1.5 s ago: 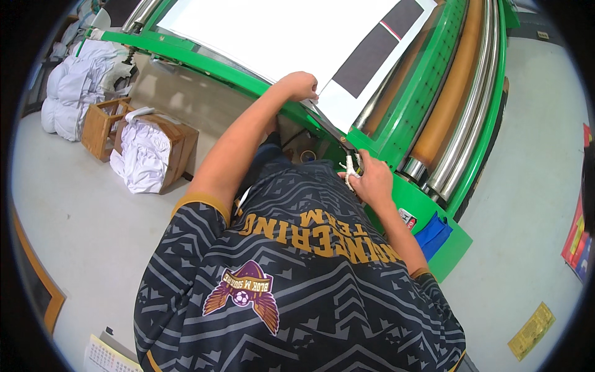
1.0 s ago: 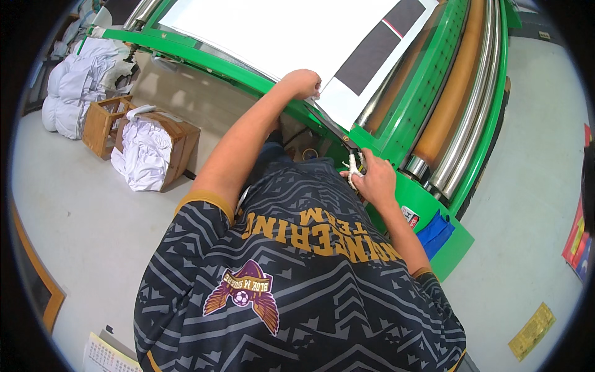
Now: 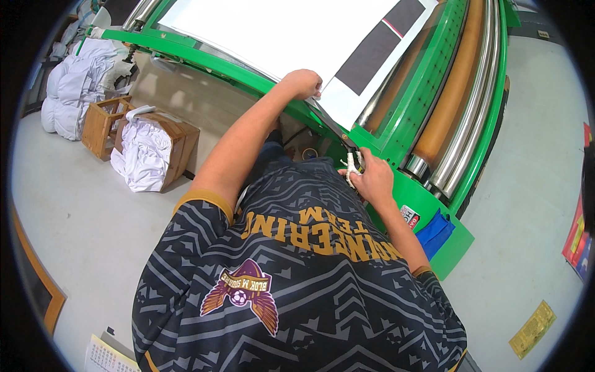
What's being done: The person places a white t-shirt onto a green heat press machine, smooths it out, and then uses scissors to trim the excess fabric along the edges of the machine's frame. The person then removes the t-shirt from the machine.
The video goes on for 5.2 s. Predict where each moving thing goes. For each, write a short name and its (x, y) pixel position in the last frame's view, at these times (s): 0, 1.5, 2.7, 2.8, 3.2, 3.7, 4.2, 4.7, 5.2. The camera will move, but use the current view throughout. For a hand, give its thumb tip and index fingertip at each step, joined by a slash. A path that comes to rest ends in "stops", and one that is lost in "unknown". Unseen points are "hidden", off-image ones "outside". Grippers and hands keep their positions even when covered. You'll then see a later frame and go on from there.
white t-shirt fabric: (284, 22) (283, 21) (299, 42) (302, 45) (308, 53) (308, 55) (309, 55) (310, 54) (301, 32)
left hand: (319, 97)/(314, 91) (318, 94)/(313, 90) (314, 102)/(311, 100) (315, 102)/(312, 99) (315, 101)/(311, 99) (316, 101)/(312, 99) (315, 103)/(313, 102) (316, 104)/(314, 104) (312, 108)/(309, 109)
right hand: (340, 172)/(362, 148) (350, 169)/(369, 147) (350, 163)/(358, 153) (350, 163)/(359, 152) (353, 160)/(357, 154) (350, 167)/(366, 145) (350, 166)/(367, 144) (349, 163)/(363, 145) (339, 162)/(357, 140)

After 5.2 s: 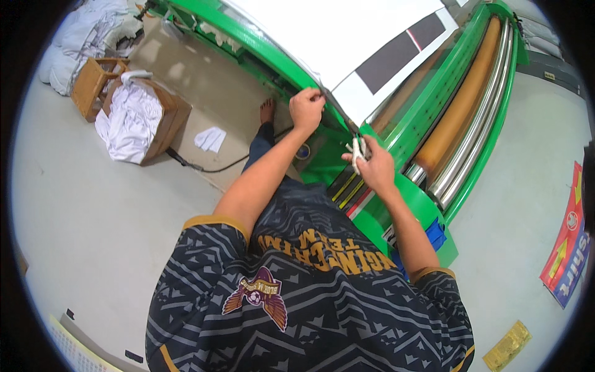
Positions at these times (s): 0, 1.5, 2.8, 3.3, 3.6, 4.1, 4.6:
large scissors with white-wrapped handles: (351, 126) (334, 105) (314, 78) (328, 91) (323, 91) (318, 80) (322, 79)
white t-shirt fabric: (330, 20) (324, 9) (316, 0) stops
left hand: (323, 97)/(320, 98) (323, 104)/(320, 104) (320, 111)/(323, 106) (315, 91)/(308, 88) (308, 84)/(304, 85) (305, 79)/(304, 75) (299, 71)/(303, 73)
right hand: (345, 156)/(364, 138) (327, 138)/(351, 120) (327, 110)/(334, 87) (334, 120)/(348, 100) (338, 122)/(342, 103) (332, 110)/(336, 89) (338, 110)/(340, 89)

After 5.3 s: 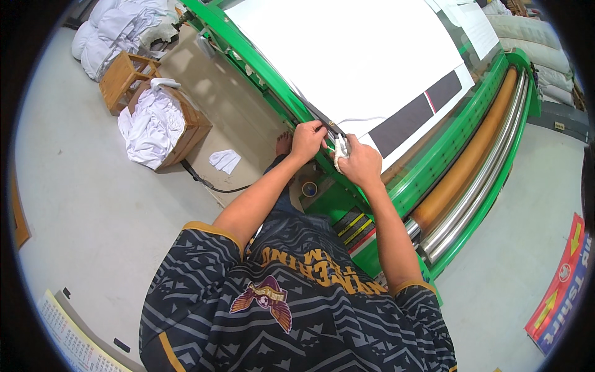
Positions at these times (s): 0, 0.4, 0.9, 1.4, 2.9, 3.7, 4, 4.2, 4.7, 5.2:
large scissors with white-wrapped handles: (332, 126) (324, 116) (317, 107) (311, 102) (279, 71) (261, 51) (254, 47) (251, 46) (364, 95) (365, 137)
white t-shirt fabric: (348, 51) (347, 50) (347, 45) (346, 38) (349, 38) (348, 33) (351, 28) (354, 36) (347, 30) (353, 45)
left hand: (325, 127)/(326, 134) (326, 127)/(325, 133) (327, 131)/(325, 131) (327, 131)/(328, 131) (335, 134)/(329, 126) (332, 146)/(330, 136) (328, 144)/(331, 135) (331, 150)/(331, 141) (308, 108)/(308, 112) (247, 33)/(239, 33)
right hand: (341, 155)/(349, 142) (338, 147)/(343, 132) (324, 133)/(336, 126) (320, 128)/(331, 122) (274, 95)/(297, 87) (255, 74)/(278, 68) (250, 67)/(268, 64) (248, 66)/(269, 63) (344, 116)/(369, 113) (343, 153)/(363, 157)

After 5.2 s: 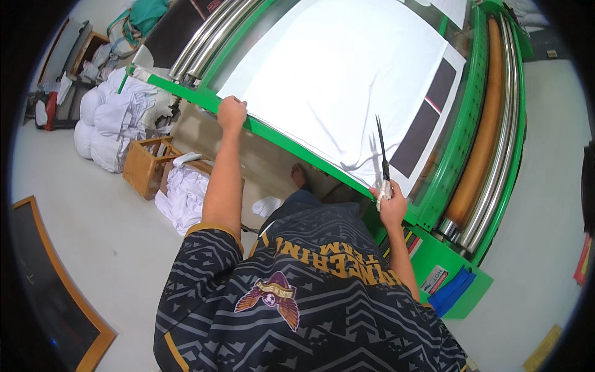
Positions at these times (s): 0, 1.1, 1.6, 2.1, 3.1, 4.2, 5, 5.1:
large scissors with white-wrapped handles: (385, 166) (382, 214) (379, 218) (400, 219) (410, 204) (406, 204) (403, 202) (401, 201)
white t-shirt fabric: (344, 79) (357, 78) (355, 81) (351, 87) (355, 92) stops
left hand: (245, 103)/(238, 106) (352, 33)/(353, 35) (361, 116)/(359, 115) (373, 177)/(365, 173) (374, 173)/(372, 172) (375, 173)/(372, 172) stops
right hand: (371, 188)/(389, 182) (375, 239)/(393, 223) (373, 244)/(390, 228) (399, 247)/(415, 229) (414, 230)/(426, 209) (415, 228)/(425, 207) (408, 227)/(420, 206) (406, 226)/(419, 208)

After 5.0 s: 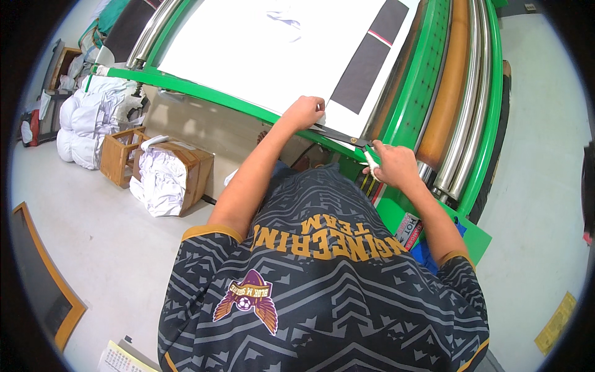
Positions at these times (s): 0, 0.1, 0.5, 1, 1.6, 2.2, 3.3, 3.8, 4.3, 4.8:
large scissors with white-wrapped handles: (354, 140) (352, 141) (346, 138) (343, 140) (350, 137) (355, 138) (349, 137) (347, 139) (345, 138) (338, 138)
left hand: (321, 112)/(320, 112) (323, 112)/(321, 112) (327, 120)/(326, 115) (331, 117)/(330, 110) (327, 110)/(327, 102) (290, 136)/(293, 114) (331, 117)/(325, 116) (339, 116)/(333, 114) stops
right hand: (366, 170)/(378, 145) (364, 169)/(377, 147) (356, 165)/(368, 140) (349, 167)/(361, 139) (357, 168)/(366, 137) (367, 168)/(374, 138) (358, 164)/(365, 135) (349, 160)/(359, 134) (345, 159)/(356, 135) (342, 153)/(343, 135)

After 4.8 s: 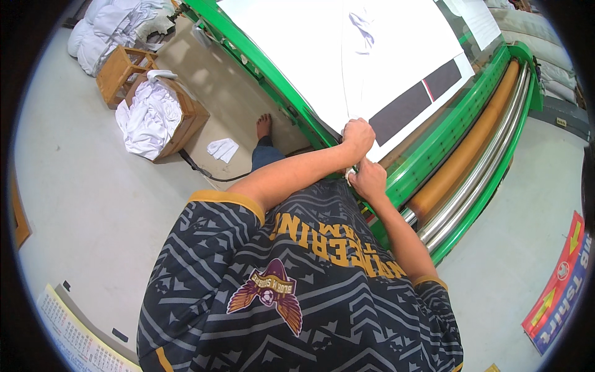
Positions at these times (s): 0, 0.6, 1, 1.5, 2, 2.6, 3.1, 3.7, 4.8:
large scissors with white-wrapped handles: (351, 158) (326, 123) (313, 110) (295, 92) (282, 77) (264, 57) (251, 43) (241, 54) (396, 291)
white t-shirt fabric: (350, 44) (351, 41) (347, 38) (348, 37) (348, 35) (345, 36) (341, 33) (343, 28) (361, 32)
left hand: (362, 137)/(358, 133) (366, 134)/(364, 135) (366, 135)/(366, 135) (364, 137)/(363, 138) (364, 139)/(364, 139) (367, 136)/(364, 137) (365, 137)/(357, 135) (348, 124)/(342, 120) (272, 58)/(287, 38)
right hand: (349, 172)/(358, 158) (329, 154)/(338, 146) (313, 137)/(329, 121) (293, 124)/(312, 108) (276, 104)/(299, 92) (259, 85)/(282, 71) (244, 70)/(268, 54) (246, 80)/(262, 67) (385, 282)/(390, 295)

